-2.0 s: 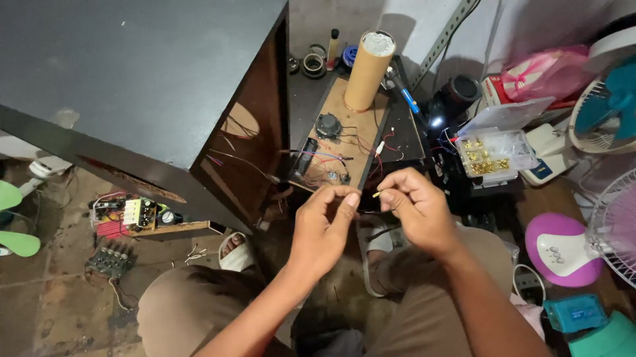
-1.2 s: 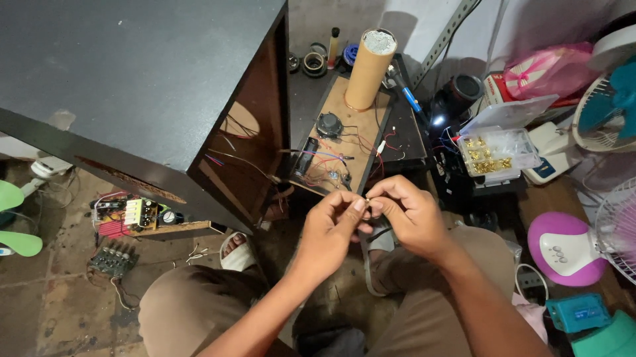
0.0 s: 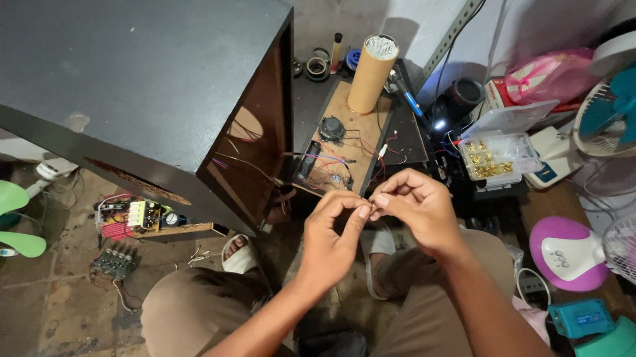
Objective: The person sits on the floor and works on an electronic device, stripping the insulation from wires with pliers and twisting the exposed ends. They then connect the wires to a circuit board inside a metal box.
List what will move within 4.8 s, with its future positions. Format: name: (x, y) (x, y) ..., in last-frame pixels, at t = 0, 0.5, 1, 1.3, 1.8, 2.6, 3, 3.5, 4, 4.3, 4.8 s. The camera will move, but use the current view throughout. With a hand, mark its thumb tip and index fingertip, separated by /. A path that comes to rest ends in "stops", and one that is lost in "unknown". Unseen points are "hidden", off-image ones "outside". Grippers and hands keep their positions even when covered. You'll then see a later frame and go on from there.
short black wires with gold terminals: (373, 203) (368, 206) (368, 204) (369, 204) (371, 207) (371, 212) (374, 218) (375, 218) (379, 219) (379, 223) (379, 230)
left hand: (365, 207)/(370, 208) (354, 200)/(361, 206) (353, 199)/(359, 206) (352, 201)/(357, 206) (354, 205)/(360, 208) (353, 207)/(359, 212) (360, 212)/(364, 216) (360, 212)/(365, 217) (371, 220)/(375, 226) (370, 222)/(375, 226) (377, 228)/(381, 231)
right hand: (378, 198)/(383, 191) (392, 196)/(388, 200) (388, 194)/(383, 197) (387, 195)/(379, 194) (384, 202)/(384, 193) (388, 209)/(388, 215) (387, 214)/(387, 220) (388, 214)/(387, 218) (384, 202)/(381, 190) (384, 203)/(379, 203) (390, 210)/(384, 214)

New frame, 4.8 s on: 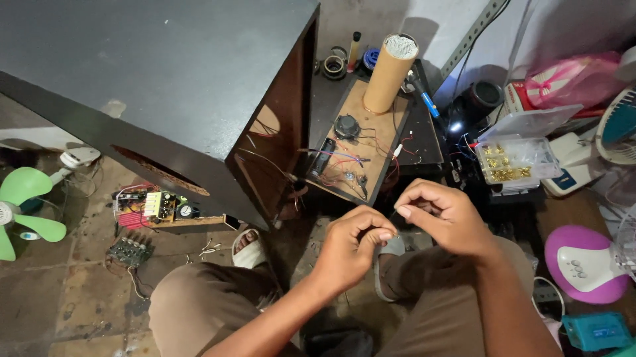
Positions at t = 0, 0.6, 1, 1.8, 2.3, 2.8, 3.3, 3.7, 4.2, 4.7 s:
short black wires with gold terminals: (395, 228) (400, 250) (398, 251) (401, 254) (418, 298) (418, 302) (416, 298) stops
thin colored speaker wires: (248, 154) (248, 154) (260, 150) (283, 143) (301, 119) (309, 111) (315, 122) (297, 143) (295, 151) (292, 151)
left hand: (392, 225)/(396, 229) (392, 236)/(398, 244) (387, 239)/(394, 250) (388, 240)/(394, 250) (402, 284)/(414, 295) (408, 291)/(416, 299) (405, 287)/(413, 295) stops
right hand: (405, 209)/(400, 212) (343, 202)/(341, 191) (299, 181)/(292, 174) (327, 160)/(314, 153) (336, 131)/(331, 125) (336, 122)/(335, 115) (335, 134)/(332, 132) (317, 156)/(321, 153) (313, 167)/(315, 164) (308, 165)/(312, 168)

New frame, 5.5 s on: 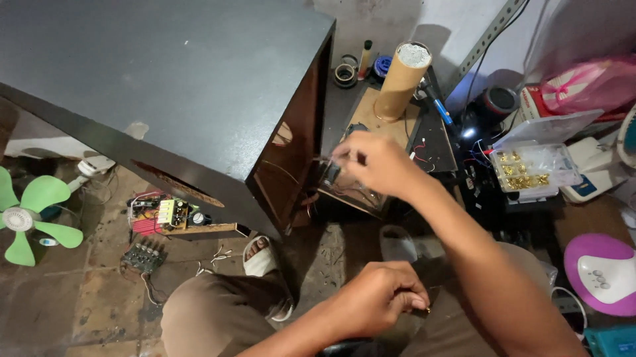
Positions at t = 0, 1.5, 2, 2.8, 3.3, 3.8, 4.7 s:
short black wires with gold terminals: (428, 309) (427, 306) (426, 300) (397, 237) (390, 228) (399, 242) (397, 238)
thin colored speaker wires: (318, 159) (320, 149) (322, 152) (323, 157) (320, 157) (314, 162) (308, 168)
left hand: (415, 296)/(425, 306) (416, 295)/(424, 304) (416, 288)/(422, 299) (384, 232)/(390, 238) (375, 228)/(383, 231) (387, 236)/(394, 242) (384, 235)/(391, 241)
right hand: (341, 162)/(333, 158) (369, 143)/(347, 142) (362, 144)/(346, 144) (361, 149)/(346, 151) (352, 153)/(341, 154) (337, 157)/(335, 166) (326, 171)/(331, 170)

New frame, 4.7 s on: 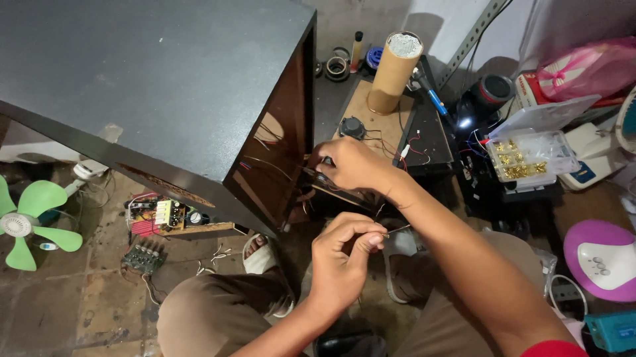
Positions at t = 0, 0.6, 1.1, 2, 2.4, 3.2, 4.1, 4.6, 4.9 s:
short black wires with gold terminals: (391, 232) (382, 223) (382, 222) (379, 220) (380, 220) (363, 201) (391, 207) (408, 225) (406, 220)
thin colored speaker wires: (300, 165) (298, 167) (300, 167) (300, 167) (254, 160) stops
left hand: (377, 230)/(385, 235) (368, 224)/(375, 227) (367, 222)/(374, 226) (366, 220)/(373, 224) (367, 221)/(372, 223) (354, 203)/(360, 202) (379, 226)/(385, 230) (402, 237)/(410, 235) (400, 234)/(406, 230)
right hand: (320, 166)/(325, 165) (323, 158)/(318, 164) (324, 158)/(317, 164) (321, 160)/(317, 164) (353, 158)/(339, 160) (365, 201)/(361, 196) (393, 186)/(388, 165) (395, 191)/(382, 164) (388, 191)/(376, 168)

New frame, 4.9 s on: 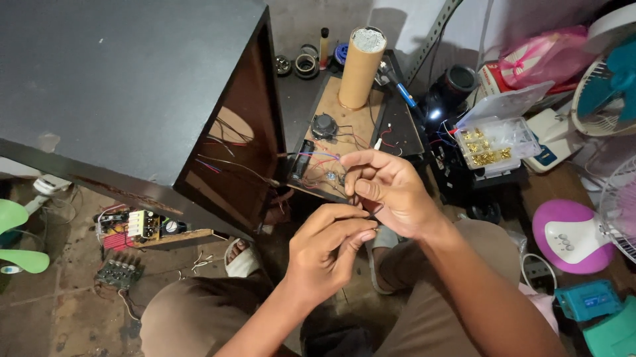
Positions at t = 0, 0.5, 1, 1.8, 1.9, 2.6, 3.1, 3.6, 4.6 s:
short black wires with gold terminals: (374, 214) (359, 211) (347, 202) (343, 196) (343, 197) (352, 205) (350, 200) (351, 199) (337, 190)
left hand: (368, 229)/(373, 224) (350, 217)/(354, 213) (336, 204)/(343, 206) (334, 202)/(341, 205) (334, 202)/(341, 206) (353, 216)/(358, 220) (340, 203)/(344, 206) (339, 203)/(346, 202) (319, 191)/(325, 194)
right hand: (357, 187)/(344, 164) (352, 197)/(354, 197) (367, 170)/(364, 175) (361, 175)/(359, 179) (361, 175)/(357, 180) (356, 200)/(348, 169) (348, 188)/(357, 177) (351, 186)/(358, 173) (348, 195)/(342, 183)

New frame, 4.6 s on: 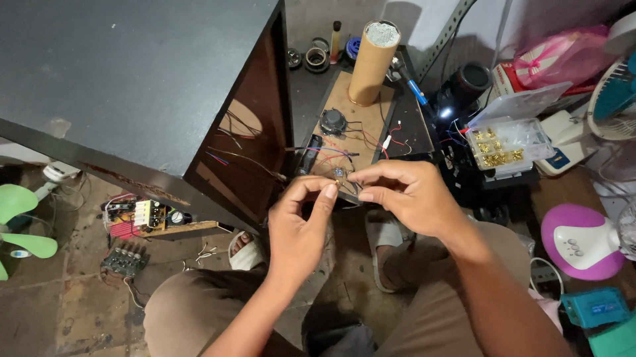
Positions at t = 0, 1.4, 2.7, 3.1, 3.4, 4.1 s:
short black wires with gold terminals: (348, 186) (353, 198) (354, 203) (352, 208) (351, 210) (359, 210)
left hand: (330, 187)/(336, 189) (345, 201)/(349, 204) (348, 208)/(355, 204) (346, 213)/(353, 212) (345, 215)/(352, 215) (339, 215)/(348, 221)
right hand: (359, 191)/(353, 179) (360, 193)/(354, 199) (361, 196)/(358, 204) (359, 202)/(357, 208) (355, 206)/(354, 211) (393, 165)/(386, 159)

